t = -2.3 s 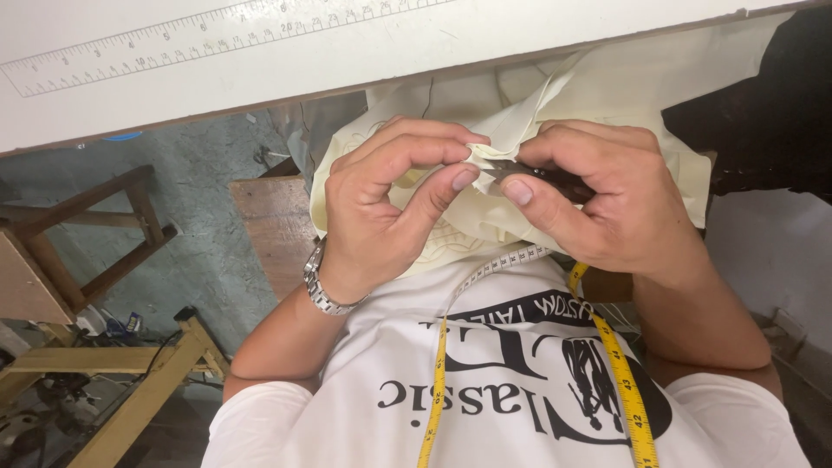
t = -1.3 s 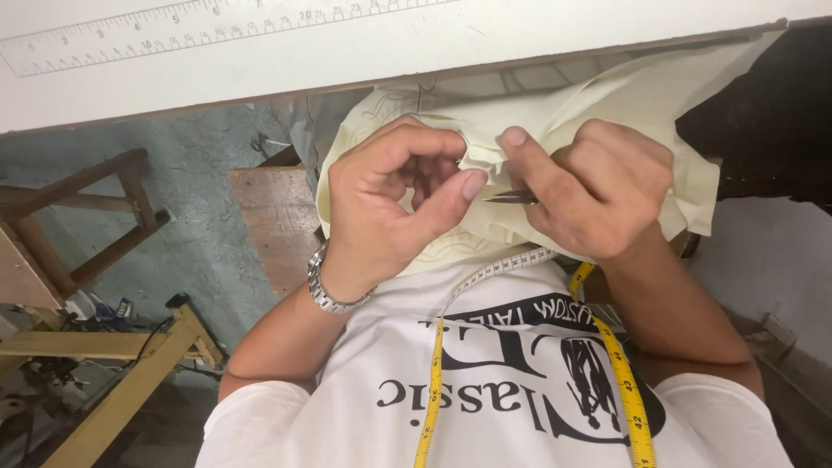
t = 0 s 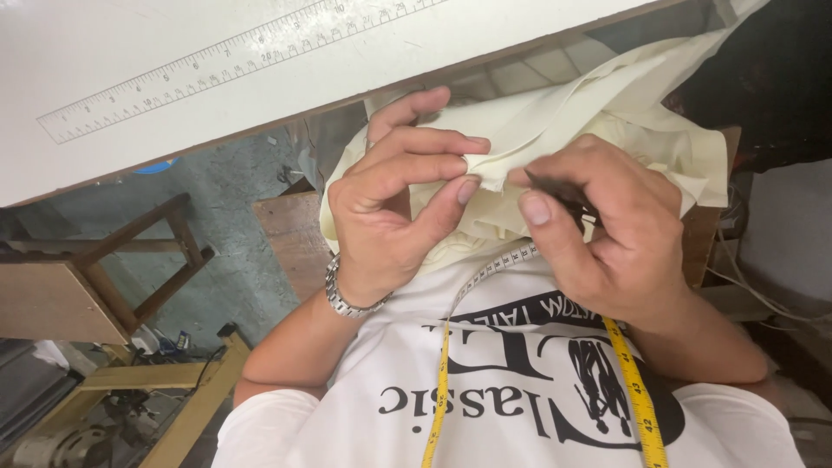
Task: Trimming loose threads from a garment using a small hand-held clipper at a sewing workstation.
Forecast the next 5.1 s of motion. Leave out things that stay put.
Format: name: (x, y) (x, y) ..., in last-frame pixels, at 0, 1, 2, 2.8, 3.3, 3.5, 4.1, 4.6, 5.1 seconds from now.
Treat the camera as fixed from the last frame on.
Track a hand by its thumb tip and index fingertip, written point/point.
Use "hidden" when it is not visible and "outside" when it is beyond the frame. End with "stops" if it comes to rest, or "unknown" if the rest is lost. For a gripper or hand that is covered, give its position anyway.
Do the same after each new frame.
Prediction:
cream fabric garment: (526, 137) (515, 139) (511, 137) (512, 139) (513, 139) (513, 139) (512, 141) (513, 148) (505, 140)
black thread clipper: (562, 195) (532, 199) (532, 197) (532, 193) (533, 199) (534, 198) (535, 198) (554, 208) (546, 181)
left hand: (474, 182)/(469, 172) (471, 179)/(464, 172) (476, 173)/(464, 168) (479, 178)/(470, 171) (476, 175)/(467, 170) (478, 176)/(469, 168) (478, 177)/(469, 170) (482, 178)/(472, 173) (483, 184)/(483, 187)
right hand: (530, 194)/(523, 178) (496, 192)/(500, 187) (495, 188)/(501, 189) (501, 182)/(509, 184) (497, 188)/(503, 190) (498, 188)/(504, 191) (499, 188)/(507, 190) (517, 195)/(520, 194) (518, 171)/(527, 169)

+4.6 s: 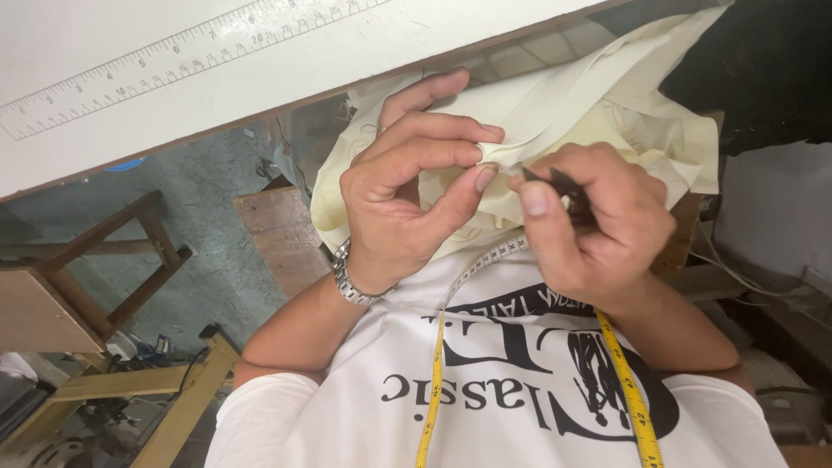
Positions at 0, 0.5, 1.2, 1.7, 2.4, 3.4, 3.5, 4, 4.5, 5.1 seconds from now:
cream fabric garment: (526, 133) (516, 124) (492, 174) (496, 149) (498, 162) (500, 162) (499, 153) (494, 124) (496, 119) (495, 116)
black thread clipper: (567, 194) (556, 166) (589, 185) (558, 185) (583, 177) (558, 140) (573, 134) (500, 192) (541, 164) (529, 164)
left hand: (493, 165)/(484, 159) (495, 170)/(496, 174) (474, 182)/(475, 171) (475, 182)/(474, 171) (477, 173)/(479, 159) (480, 147)/(473, 144) (475, 142)/(468, 137) (465, 162)/(457, 150) (455, 153)/(451, 137) (464, 152)/(461, 140)
right hand: (530, 182)/(529, 181) (527, 156)/(536, 154) (523, 200)/(575, 132) (504, 186)/(539, 154) (509, 181)/(538, 140) (517, 111)/(518, 108) (518, 101)/(520, 102) (474, 160)/(484, 151) (503, 161)/(512, 143) (485, 162)/(496, 155)

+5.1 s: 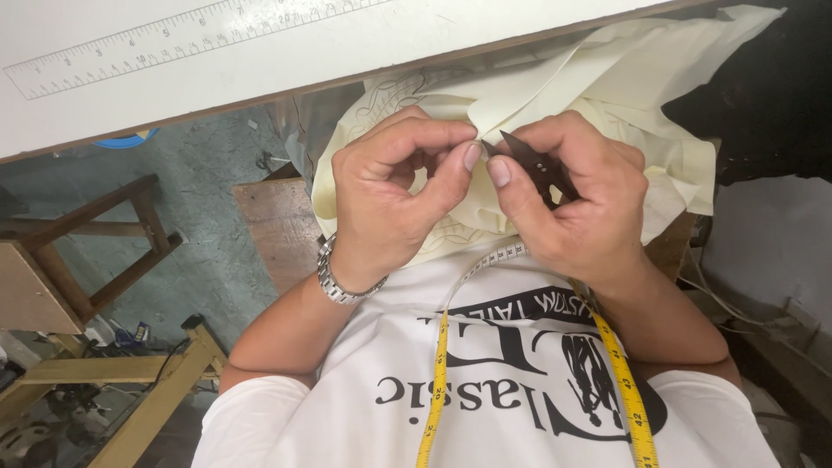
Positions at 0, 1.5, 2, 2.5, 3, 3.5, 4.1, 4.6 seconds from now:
cream fabric garment: (510, 117) (488, 146) (497, 131) (505, 123) (504, 127) (496, 138) (499, 124) (503, 123)
black thread clipper: (538, 166) (579, 178) (558, 206) (561, 148) (569, 162) (582, 177) (556, 159) (554, 162)
left hand: (476, 150)/(474, 137) (473, 152)/(474, 145) (481, 142)/(482, 137) (490, 143)/(492, 140) (490, 146)/(492, 138) (485, 144)/(487, 139) (491, 153)/(490, 142) (491, 147)/(494, 148)
right hand: (496, 161)/(506, 156) (524, 159)/(541, 156) (517, 187)/(530, 190) (521, 137)/(539, 134) (514, 141)/(533, 145) (534, 154)/(546, 158) (516, 137)/(526, 139) (530, 143)/(535, 140)

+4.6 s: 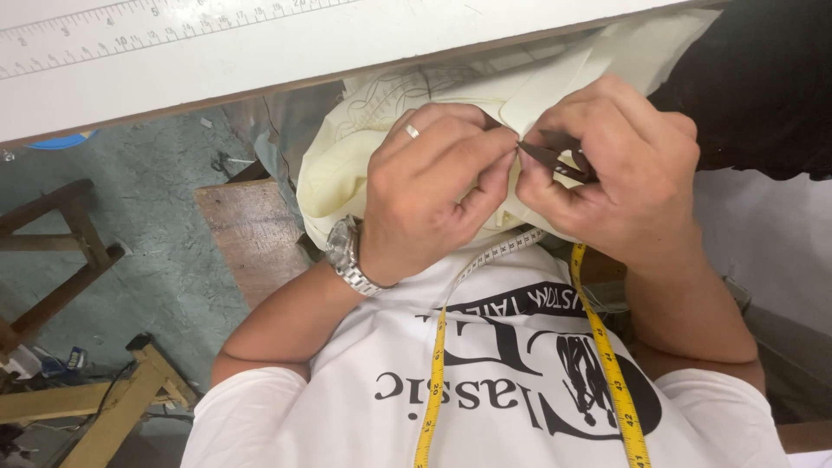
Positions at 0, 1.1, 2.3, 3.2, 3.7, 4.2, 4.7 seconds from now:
cream fabric garment: (517, 120) (524, 115) (532, 151) (550, 198) (496, 166) (498, 169) (501, 171)
black thread clipper: (564, 157) (567, 165) (626, 117) (769, 185) (565, 177) (565, 161) (560, 153)
left hand: (509, 143)/(514, 144) (505, 140)/(510, 130) (508, 150)/(507, 154) (489, 153)/(495, 140) (481, 146)/(493, 129) (485, 149)/(488, 137) (491, 151)/(494, 143)
right hand: (540, 140)/(545, 137) (526, 158)/(546, 142) (575, 120)/(578, 123) (676, 160)/(705, 123) (525, 164)/(550, 131) (522, 144)/(558, 110) (522, 143)/(554, 110)

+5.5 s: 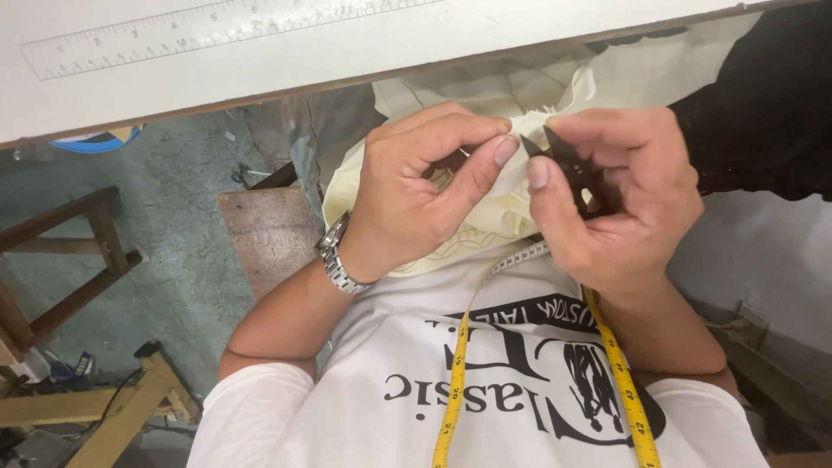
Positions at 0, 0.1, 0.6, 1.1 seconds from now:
cream fabric garment: (515, 166) (515, 168) (519, 166) (529, 154)
black thread clipper: (572, 169) (569, 167) (574, 164) (606, 178)
right hand: (535, 154)/(568, 126) (532, 155)/(562, 127) (537, 155)/(571, 126) (561, 152)/(594, 129)

